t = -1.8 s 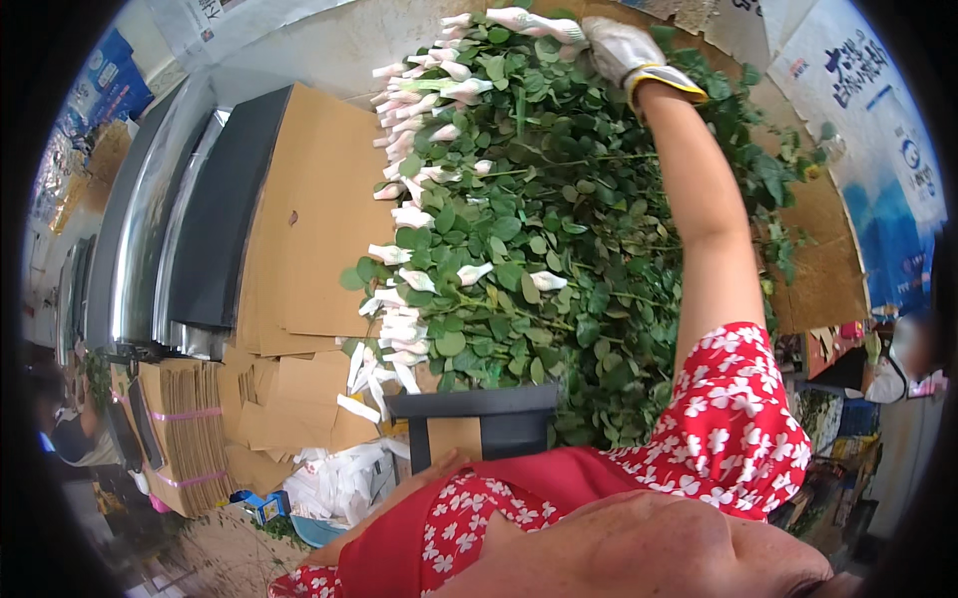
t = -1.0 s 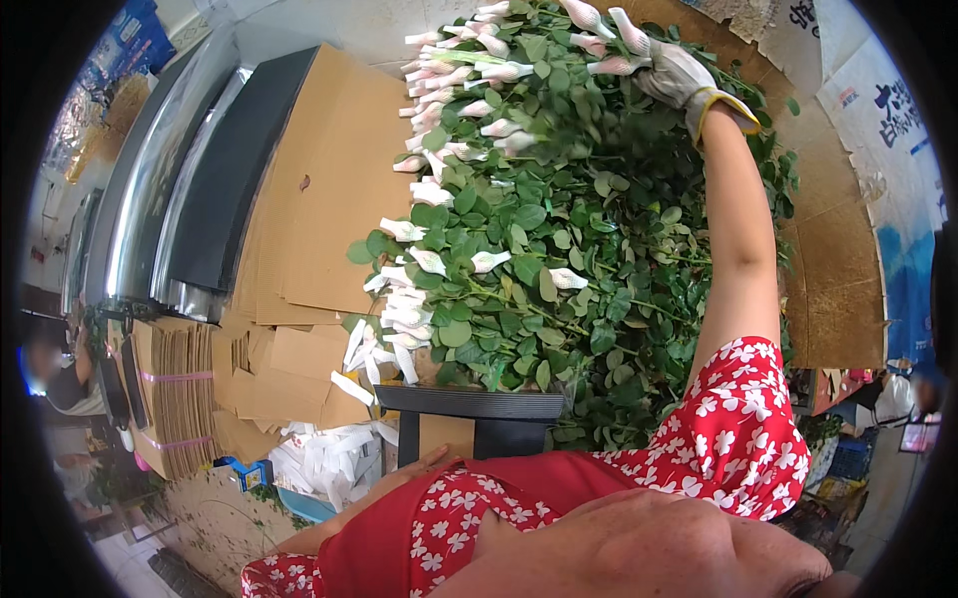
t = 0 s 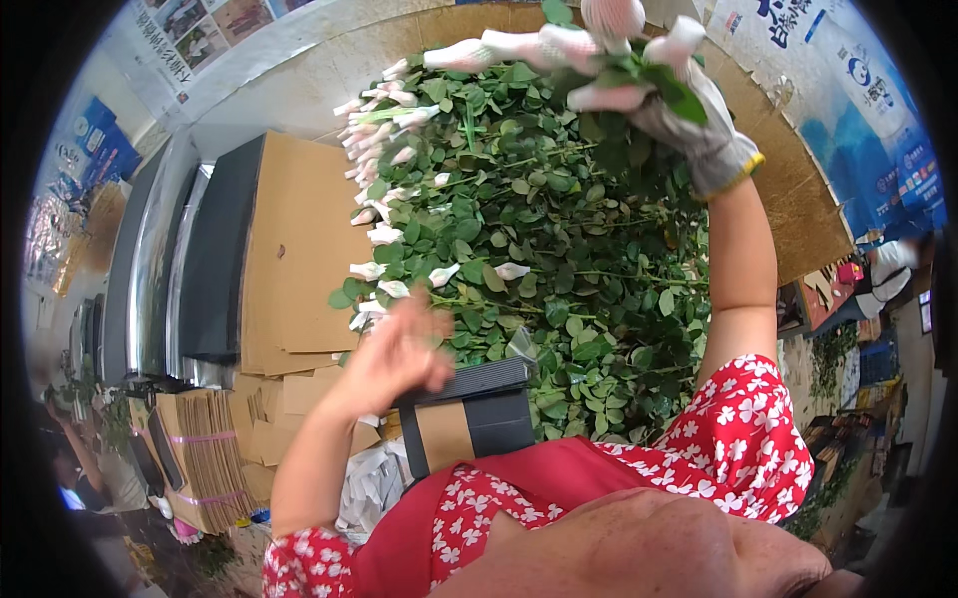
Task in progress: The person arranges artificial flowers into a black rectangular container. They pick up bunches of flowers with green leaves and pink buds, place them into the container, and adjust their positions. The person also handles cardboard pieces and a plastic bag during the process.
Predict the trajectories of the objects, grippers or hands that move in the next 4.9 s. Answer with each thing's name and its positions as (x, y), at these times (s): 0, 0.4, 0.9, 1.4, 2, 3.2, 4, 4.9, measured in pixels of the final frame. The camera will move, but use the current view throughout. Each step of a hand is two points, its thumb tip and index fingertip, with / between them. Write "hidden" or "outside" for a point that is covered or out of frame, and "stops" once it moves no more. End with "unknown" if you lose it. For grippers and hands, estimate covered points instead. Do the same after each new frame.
bunch of pink roses: (621, 67) (695, 96) (843, 155) (859, 253) (384, 455) (356, 458) (388, 397) (477, 397)
single rose with white net sleeve: hidden (424, 172) (344, 210) (395, 250) hidden hidden hidden hidden
white foam net sleeve: hidden hidden hidden hidden (318, 480) (332, 579) hidden hidden
white foam net sleeve: hidden hidden hidden hidden (427, 460) (390, 460) (372, 494) hidden
left hand: (436, 366)/(432, 303) (398, 170)/(406, 165) (307, 215)/(337, 208) (368, 252)/(357, 265) (291, 492)/(291, 465) (349, 593)/(331, 597) (368, 524)/(360, 517) (452, 457)/(458, 435)
right hand: (614, 100)/(583, 58) (688, 106)/(696, 77) unknown

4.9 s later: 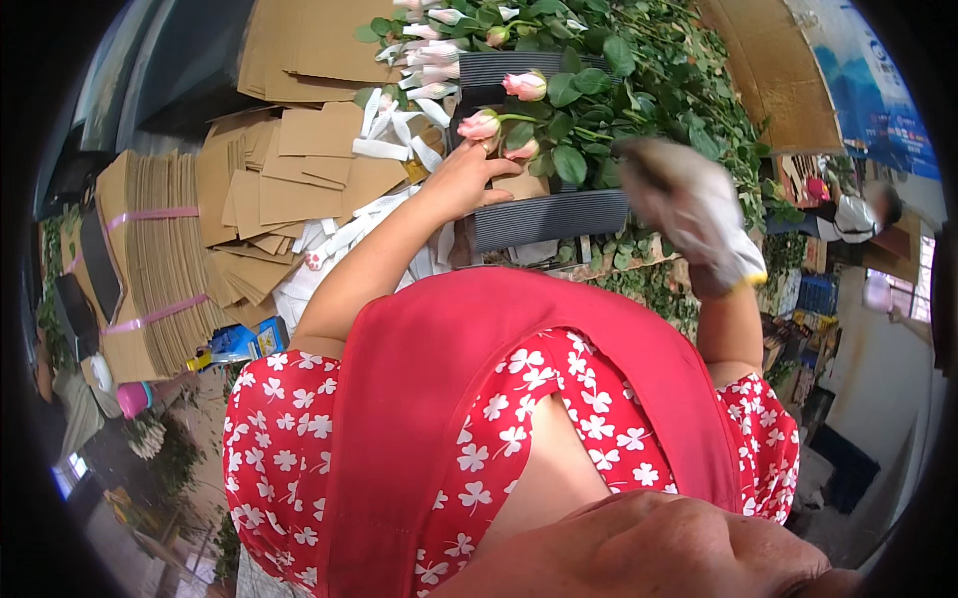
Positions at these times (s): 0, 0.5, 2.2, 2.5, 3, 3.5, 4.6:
bunch of pink roses: (551, 124) (550, 115) (532, 135) (525, 143) (519, 145) (530, 143) (526, 154)
left hand: (505, 198)/(518, 169) (509, 150)/(513, 115) (503, 184)/(518, 165) (501, 156)/(515, 149) (508, 204)/(516, 169) (508, 202)/(524, 166) (506, 178)/(507, 141)
right hand: (630, 167)/(634, 145) (562, 156)/(569, 140) (549, 167)/(549, 158) (547, 184)/(543, 176) (535, 154)/(542, 144) (572, 153)/(568, 145) (554, 174)/(557, 165)

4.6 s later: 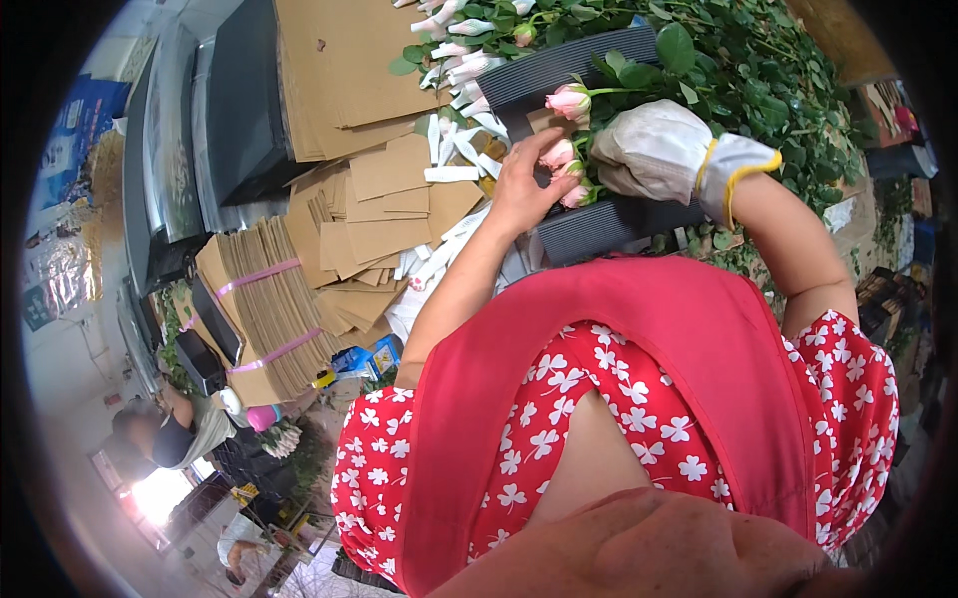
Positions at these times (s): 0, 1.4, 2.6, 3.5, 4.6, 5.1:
bunch of pink roses: (584, 152) (584, 171) (605, 162) (592, 179) (582, 164) (582, 170)
single pink rose: (527, 33) (527, 33) (531, 34) (561, 141) (548, 110) (543, 117)
left hand: (573, 180)/(564, 142) (567, 183)/(567, 148) (565, 164)/(560, 129) (568, 158)/(555, 122) (567, 155)/(557, 117) (554, 165)/(536, 132)
right hand: (613, 170)/(615, 159) (578, 135)/(576, 126) (659, 17)/outside (599, 123)/(574, 110) (587, 118)/(583, 105) (577, 126)/(573, 114)

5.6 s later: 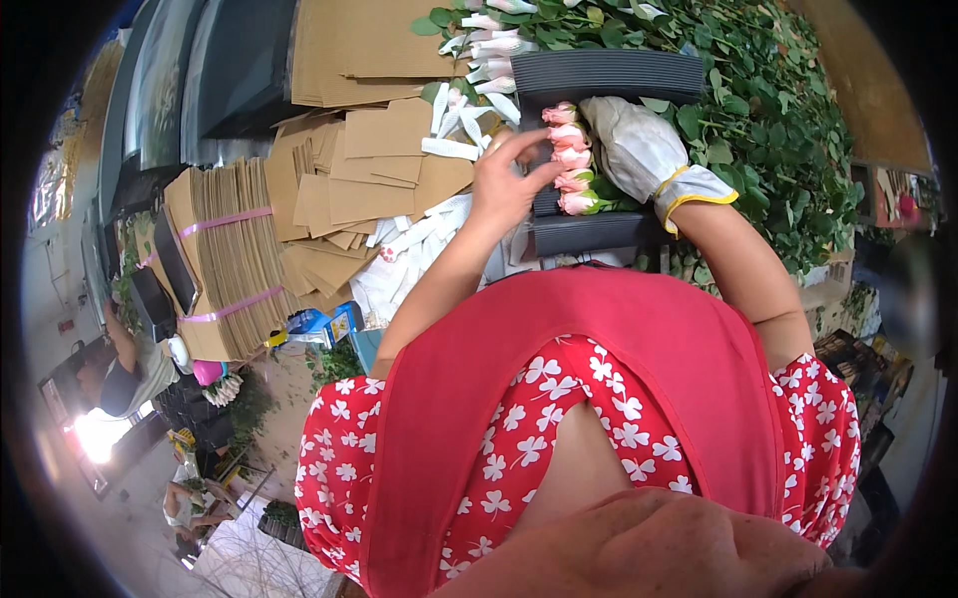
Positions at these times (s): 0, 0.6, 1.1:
left hand: (555, 167)/(545, 138) (569, 167)/(562, 126) (574, 176)/(569, 134)
right hand: (597, 136)/(590, 115) (600, 184)/(606, 173) (594, 208)/(605, 199)

